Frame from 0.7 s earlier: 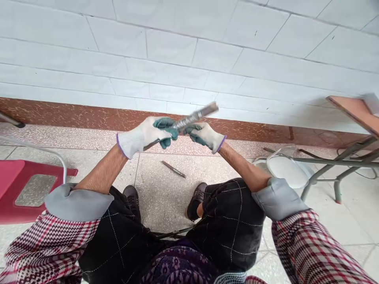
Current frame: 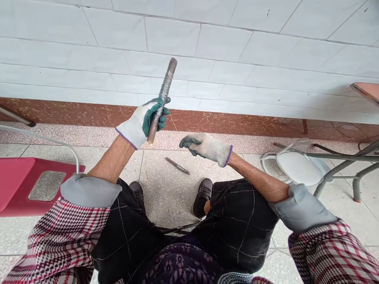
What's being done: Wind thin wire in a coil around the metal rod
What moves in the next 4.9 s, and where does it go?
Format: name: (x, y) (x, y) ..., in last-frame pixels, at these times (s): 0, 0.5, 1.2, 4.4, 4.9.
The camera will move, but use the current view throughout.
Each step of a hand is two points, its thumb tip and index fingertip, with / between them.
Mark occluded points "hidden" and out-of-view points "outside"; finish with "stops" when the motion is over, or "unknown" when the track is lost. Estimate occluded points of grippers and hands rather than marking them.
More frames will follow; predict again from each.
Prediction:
metal rod with wire coil: (162, 101) (180, 147) (187, 147) (185, 129) (177, 146)
slim stick spool of thin wire: (177, 166) (178, 166) (178, 168) (183, 166) (185, 166)
left hand: (163, 103)/(169, 104) (175, 152)/(178, 148) (180, 150)/(183, 151) (180, 147)/(182, 144) (169, 150)/(169, 149)
right hand: (188, 147)/(180, 149) (206, 129)/(201, 131) (199, 142)/(194, 145) (196, 140)/(192, 142) (188, 147)/(183, 150)

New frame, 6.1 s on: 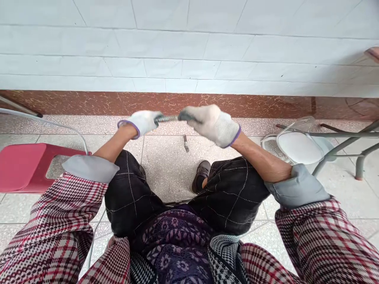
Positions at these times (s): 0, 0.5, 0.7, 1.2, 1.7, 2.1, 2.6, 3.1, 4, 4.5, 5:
metal rod with wire coil: (166, 119) (176, 100) (179, 124) (174, 102) (185, 127) (163, 103) (155, 98) (179, 123) (180, 128) (177, 120) (177, 108)
slim stick spool of thin wire: (186, 144) (184, 151) (184, 150) (179, 151) (177, 147) (181, 147) (179, 146) (187, 153) (186, 149) (184, 157) (178, 157)
left hand: (157, 127)/(162, 121) (175, 115)/(176, 107) (170, 128)/(176, 127) (175, 118)/(177, 110) (176, 132)/(184, 126) (171, 109)/(174, 101) (159, 99)/(158, 93) (174, 125)/(179, 121) (178, 134)/(184, 127) (175, 124)/(177, 122) (181, 122)/(184, 120)
right hand: (185, 121)/(178, 120) (194, 131)/(189, 134) (191, 125)/(186, 127) (187, 127)/(180, 128) (196, 116)/(195, 120) (179, 112)/(177, 115) (193, 111)/(188, 113) (193, 122)/(190, 124) (197, 111)/(192, 114) (190, 123)/(185, 126) (188, 115)/(187, 118)

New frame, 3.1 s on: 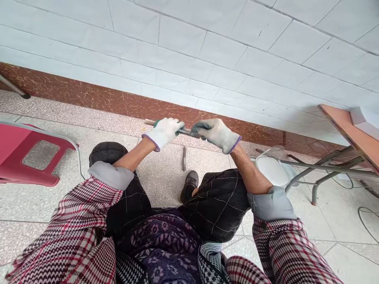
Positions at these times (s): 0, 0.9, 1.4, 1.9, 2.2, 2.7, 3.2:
metal rod with wire coil: (179, 130) (181, 135) (178, 128) (182, 117) (174, 125) (175, 107) (181, 133)
slim stick spool of thin wire: (184, 159) (183, 156) (181, 162) (176, 161) (182, 162) (179, 165) (179, 156)
left hand: (175, 132)/(180, 129) (177, 140)/(184, 135) (176, 131)/(177, 129) (184, 130)/(187, 129) (175, 129)/(177, 130) (176, 118)/(180, 116) (178, 139)/(182, 138)
right hand: (195, 131)/(191, 133) (198, 123)/(193, 124) (191, 131)/(187, 134) (192, 124)/(191, 127) (188, 130)/(185, 132) (183, 130)/(178, 133) (195, 125)/(191, 126)

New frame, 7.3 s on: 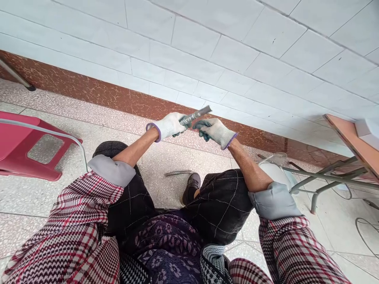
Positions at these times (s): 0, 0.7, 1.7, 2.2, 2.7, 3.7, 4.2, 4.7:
metal rod with wire coil: (187, 121) hidden (178, 109) (176, 114) (180, 112) (187, 128) (182, 139) (175, 149)
right hand: (199, 130)/(193, 129) (198, 122)/(197, 124) (186, 132)/(182, 133) (187, 128)/(183, 132) unknown

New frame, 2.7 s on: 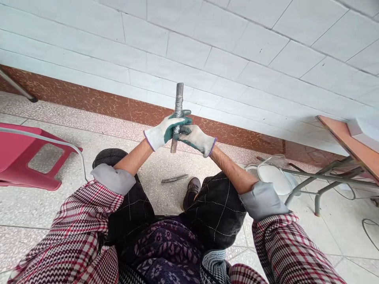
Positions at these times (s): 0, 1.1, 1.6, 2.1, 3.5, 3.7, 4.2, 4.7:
metal rod with wire coil: (177, 118) (185, 133) (180, 143) (174, 153) (181, 147) (186, 132) (177, 136) (180, 125)
left hand: (186, 121)/(190, 116) (183, 141)/(185, 138) (169, 142)/(174, 146) (177, 149)/(179, 146) (175, 148)/(173, 147) (178, 142)/(176, 140) (167, 136)/(171, 137) (176, 136)/(178, 134)

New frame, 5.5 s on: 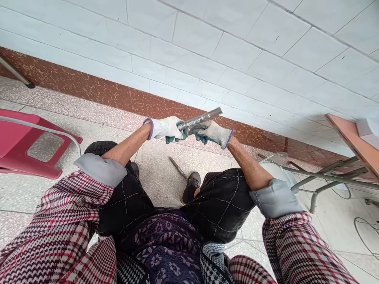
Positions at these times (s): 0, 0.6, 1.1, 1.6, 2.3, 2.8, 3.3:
metal rod with wire coil: (188, 125) (181, 136) (177, 121) (190, 121) (190, 122) (181, 131) (182, 117)
slim stick spool of thin wire: (178, 168) (178, 166) (176, 165) (177, 174) (171, 164) stops
left hand: (180, 137)/(178, 134) (173, 141)/(176, 141) (173, 125)/(175, 124) (181, 135)/(184, 131) (179, 135)/(183, 132) (172, 131)/(175, 133) (181, 129)/(180, 128)
right hand: (193, 135)/(190, 137) (204, 127)/(199, 129) (188, 143)/(183, 144) (198, 134)/(194, 137) (200, 132)/(196, 134) (200, 123)/(196, 126) (187, 137)/(182, 139)

